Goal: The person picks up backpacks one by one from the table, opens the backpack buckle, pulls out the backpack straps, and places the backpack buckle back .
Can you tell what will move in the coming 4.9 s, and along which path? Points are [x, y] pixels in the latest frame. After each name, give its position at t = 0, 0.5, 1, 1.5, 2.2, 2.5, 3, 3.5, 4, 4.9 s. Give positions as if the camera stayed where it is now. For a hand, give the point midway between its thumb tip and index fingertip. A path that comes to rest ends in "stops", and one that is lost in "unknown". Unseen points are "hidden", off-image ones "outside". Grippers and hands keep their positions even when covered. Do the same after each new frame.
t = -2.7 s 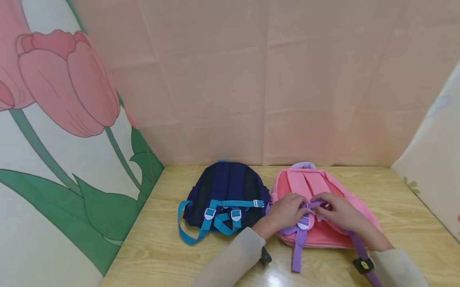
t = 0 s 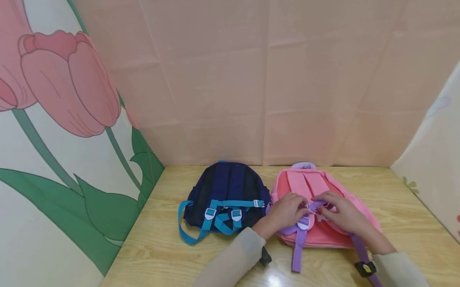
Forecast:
purple chest strap of the pink backpack: [315, 205] [314, 209] [312, 208] [313, 209] [316, 209] [318, 209] [320, 209] [322, 208] [325, 209] [335, 209]
left hand: [318, 209] [318, 208] [319, 208] [319, 208] [324, 212] [324, 211] [325, 212] stops
right hand: [324, 205] [327, 209] [320, 210] [320, 210] [326, 210] [329, 211] [333, 211] [333, 210] [338, 210] [353, 211]

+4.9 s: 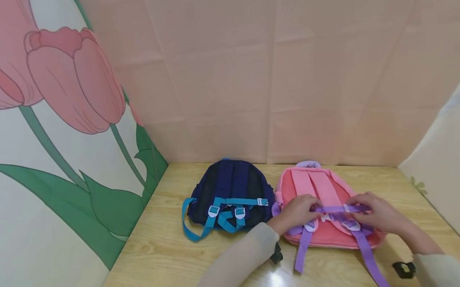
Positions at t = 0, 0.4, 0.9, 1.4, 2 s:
right hand: [358, 212] [364, 213] [370, 210] [370, 211] [373, 213]

